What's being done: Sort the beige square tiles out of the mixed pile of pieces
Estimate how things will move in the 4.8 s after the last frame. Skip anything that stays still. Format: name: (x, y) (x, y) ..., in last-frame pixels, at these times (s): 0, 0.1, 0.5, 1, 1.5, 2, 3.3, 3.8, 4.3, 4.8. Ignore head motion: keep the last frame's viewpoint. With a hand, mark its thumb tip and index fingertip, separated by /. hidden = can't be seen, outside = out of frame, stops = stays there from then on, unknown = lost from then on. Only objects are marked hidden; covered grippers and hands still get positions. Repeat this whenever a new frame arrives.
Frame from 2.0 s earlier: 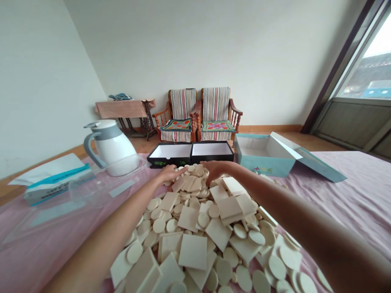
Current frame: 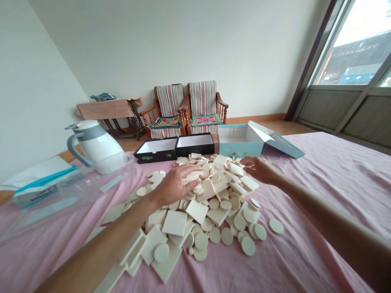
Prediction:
pile of beige wooden pieces: (195, 208) (194, 205) (195, 205) (192, 203) (188, 205) (189, 206) (186, 207) (186, 208) (184, 204) (184, 202)
left hand: (201, 183)/(205, 171) (208, 200)/(212, 183) (197, 198)/(212, 190) (182, 194)/(188, 182) (168, 193)/(175, 187) (167, 192)/(172, 190) (164, 191)/(168, 189) (170, 195)/(173, 194) (193, 226)/(194, 219) (201, 250)/(207, 252)
right hand: (245, 169)/(239, 166) (247, 173)/(247, 170) (232, 177)/(228, 166) (246, 166)/(249, 162) (250, 166)/(253, 167) (237, 154)/(239, 163) (179, 211)/(166, 189) (207, 189)/(193, 179) (265, 220)/(259, 203) (261, 204)/(259, 202)

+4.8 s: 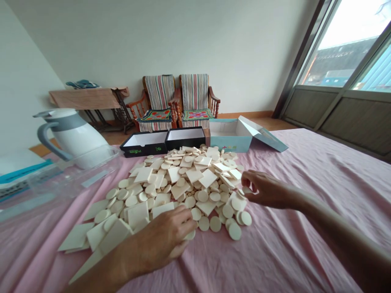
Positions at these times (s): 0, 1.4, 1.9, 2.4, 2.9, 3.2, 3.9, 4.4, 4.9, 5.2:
left hand: (189, 239)/(195, 240) (172, 192)/(175, 191) stops
right hand: (247, 193)/(246, 192) (222, 155)/(224, 154) (206, 151)/(205, 152) (241, 183)/(235, 166) (231, 184)/(224, 164) (226, 176)/(223, 163) (226, 170)/(222, 166) (224, 157)/(221, 158) (184, 151)/(186, 150) (229, 156)/(229, 152)

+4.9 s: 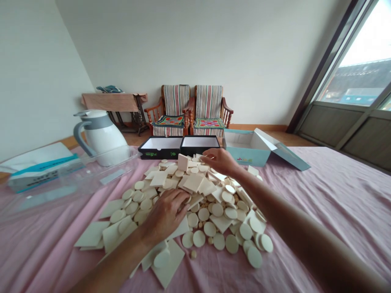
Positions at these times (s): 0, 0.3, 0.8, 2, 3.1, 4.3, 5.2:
right hand: (203, 159)/(203, 158) (246, 168)/(245, 164) (246, 173)/(245, 161) (254, 176)/(261, 176) (248, 182)/(245, 179) (262, 198)/(251, 185) (255, 184)/(252, 175)

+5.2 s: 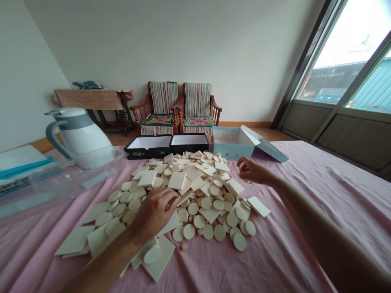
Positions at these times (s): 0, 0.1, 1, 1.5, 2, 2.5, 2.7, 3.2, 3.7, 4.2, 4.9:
beige square tile: hidden hidden hidden (245, 164) (252, 168) (252, 168) (252, 168) (252, 168) hidden hidden hidden
beige square tile: (235, 186) (235, 186) (235, 186) (235, 186) (235, 185) (238, 183) (247, 171) (244, 169) stops
beige square tile: (258, 206) (258, 206) (258, 206) (258, 206) (258, 206) (258, 206) (258, 206) (258, 206) (254, 172) (250, 168) hidden
right hand: (240, 177)/(237, 169) (229, 173)/(227, 165) (223, 172)/(220, 164) (241, 165)/(247, 161) (241, 192)/(230, 181) (244, 191)/(235, 179) (251, 179)/(246, 168) (268, 212)/(249, 195) (258, 180)/(250, 168) (229, 188)/(232, 191) (245, 167)/(245, 167)

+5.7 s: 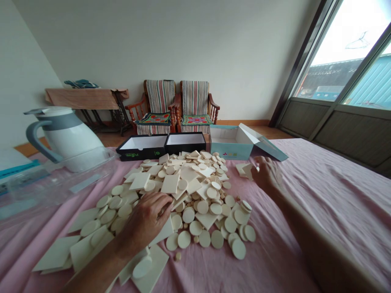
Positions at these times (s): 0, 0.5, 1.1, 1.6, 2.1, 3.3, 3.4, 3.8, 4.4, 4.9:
pile of beige wooden pieces: (174, 204) (174, 204) (174, 204) (174, 204) (174, 204) (181, 199) (179, 197) (176, 195) (174, 199) (174, 204)
beige square tile: (250, 171) (261, 181) stops
beige square tile: hidden hidden (216, 169) (253, 161) (255, 168) stops
left hand: (171, 204)/(174, 204) (171, 204)/(173, 204) (171, 204)/(173, 205) (171, 204)/(173, 204) (171, 204)/(173, 205) (255, 276)/(255, 238) (268, 276)/(265, 235) (259, 230)/(253, 219) (213, 196)/(214, 195) (131, 194)/(125, 174)
right hand: (252, 167)/(250, 164) (221, 179)/(225, 178) (221, 173)/(219, 168) (259, 160)/(258, 157) (222, 174)/(219, 171) (240, 179)/(237, 184) (241, 178)/(239, 184) (246, 175)/(243, 181) (243, 181)/(241, 186) (240, 185)/(237, 188)

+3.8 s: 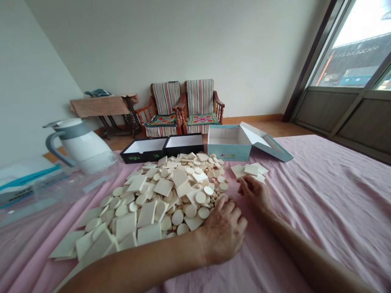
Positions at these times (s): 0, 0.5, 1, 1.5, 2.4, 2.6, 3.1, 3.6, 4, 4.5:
pile of beige wooden pieces: (168, 198) (166, 202) (167, 206) (166, 207) (163, 209) stops
beige square tile: hidden hidden (96, 256) (96, 256) (92, 250) (97, 248) (98, 242) (129, 184) hidden hidden
beige square tile: hidden hidden hidden hidden hidden hidden (110, 263) (110, 263) (99, 277) (101, 263)
left hand: (247, 238)/(243, 226) (201, 201)/(202, 200) (125, 197)/(121, 179) (82, 248)/(94, 216) (92, 270)/(113, 238) (97, 265)/(116, 233) (101, 262)/(119, 229) (128, 196)/(129, 180) (98, 277)/(109, 222) (98, 282)/(112, 236)
right hand: (239, 179)/(238, 184) (236, 185)/(235, 190) (233, 189)/(231, 192) (233, 191)/(232, 192) (232, 191)/(231, 193) (231, 191)/(230, 193) (231, 191)/(230, 193) (231, 191)/(229, 194) (231, 192)/(229, 193) (164, 261)/(159, 254)

